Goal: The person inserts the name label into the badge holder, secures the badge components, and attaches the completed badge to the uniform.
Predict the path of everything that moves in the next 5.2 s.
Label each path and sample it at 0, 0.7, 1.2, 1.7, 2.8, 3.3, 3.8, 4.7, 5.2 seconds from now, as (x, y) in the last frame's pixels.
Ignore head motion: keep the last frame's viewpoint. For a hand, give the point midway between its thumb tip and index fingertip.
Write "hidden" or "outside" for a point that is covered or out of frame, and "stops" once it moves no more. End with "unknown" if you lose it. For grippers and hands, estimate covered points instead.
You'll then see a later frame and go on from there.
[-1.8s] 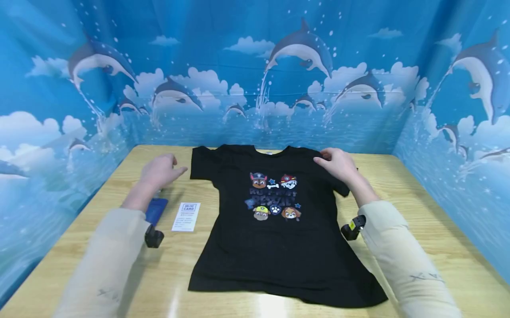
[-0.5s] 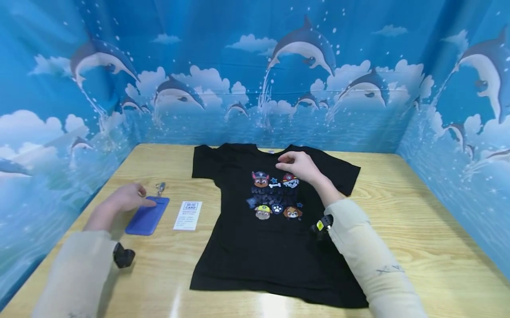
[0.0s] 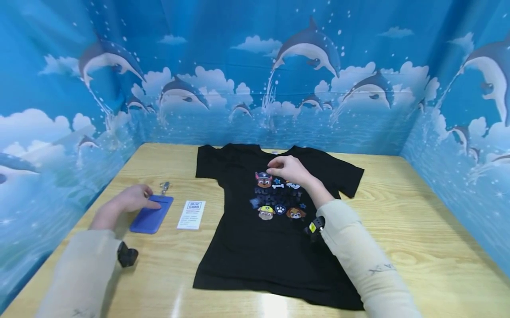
blue badge holder: (151, 215) (152, 214) (152, 216) (148, 215) (154, 204) (164, 201) (171, 198) (189, 192) (200, 186)
left hand: (155, 202) (155, 203) (152, 205) (149, 199) (149, 183) (160, 179) (168, 176) (184, 169) (194, 163)
right hand: (267, 168) (252, 173) (242, 175) (233, 176) (210, 179) (201, 180) (194, 180) (198, 176) (207, 170)

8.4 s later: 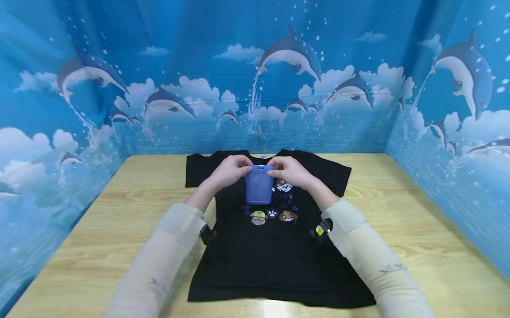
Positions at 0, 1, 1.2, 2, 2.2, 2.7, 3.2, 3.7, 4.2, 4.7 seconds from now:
left hand: (252, 167) (261, 171) (260, 170) (259, 167) (259, 166) (261, 167) (262, 173) (261, 177) (259, 172) (256, 167)
right hand: (265, 171) (267, 171) (266, 172) (265, 171) (265, 170) (267, 159) (266, 163) (265, 169) (265, 166) (266, 163)

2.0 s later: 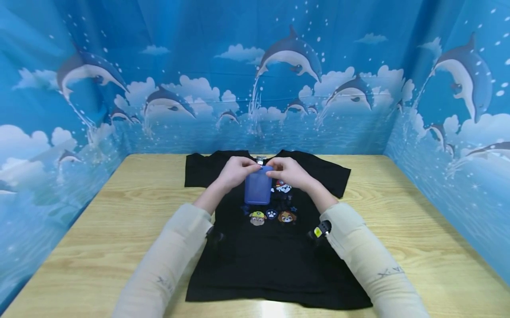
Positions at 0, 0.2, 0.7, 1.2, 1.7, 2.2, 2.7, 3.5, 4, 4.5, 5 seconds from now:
left hand: (259, 167) (259, 166) (261, 168) (262, 174) (261, 177) (259, 172) (256, 167) (261, 164) (260, 165) (258, 165) (255, 162)
right hand: (264, 171) (265, 170) (267, 159) (266, 164) (265, 170) (265, 166) (265, 164) (264, 162) (262, 162) stops

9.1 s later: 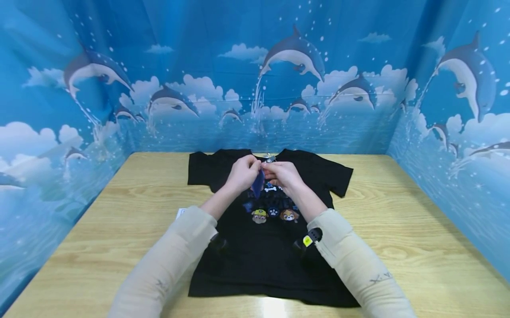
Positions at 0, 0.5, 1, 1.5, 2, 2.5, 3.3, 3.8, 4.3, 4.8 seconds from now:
blue badge holder: (258, 183) (258, 183) (259, 184) (259, 182) (261, 180) (257, 181) (258, 179) (254, 180) (257, 173) (259, 171)
metal badge clip: (269, 160) (269, 160) (269, 161) (267, 162) (268, 161) (269, 160) (271, 158) (272, 161) (280, 156) (284, 155)
left hand: (259, 165) (259, 165) (259, 166) (256, 170) (255, 173) (255, 172) (256, 172) (258, 172) (246, 167) (234, 168)
right hand: (260, 165) (261, 166) (261, 166) (262, 167) (264, 166) (263, 164) (261, 169) (264, 168) (272, 163) (277, 162)

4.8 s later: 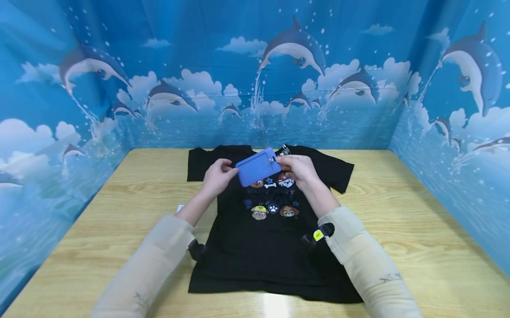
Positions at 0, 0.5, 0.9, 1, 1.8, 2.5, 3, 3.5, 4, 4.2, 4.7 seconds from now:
blue badge holder: (258, 168) (258, 169) (257, 170) (255, 171) (248, 166) (240, 160) (239, 161) (240, 161) stops
metal badge clip: (284, 151) (283, 153) (281, 155) (281, 156) (284, 158) (278, 175) (263, 189) (246, 204) (237, 222) (236, 224) (236, 229)
left hand: (233, 165) (238, 167) (236, 168) (235, 167) (228, 164) (219, 160) stops
right hand: (277, 159) (276, 161) (275, 163) (275, 163) (276, 163) (274, 182) (260, 197) (244, 211) (236, 228) (236, 231) (238, 237)

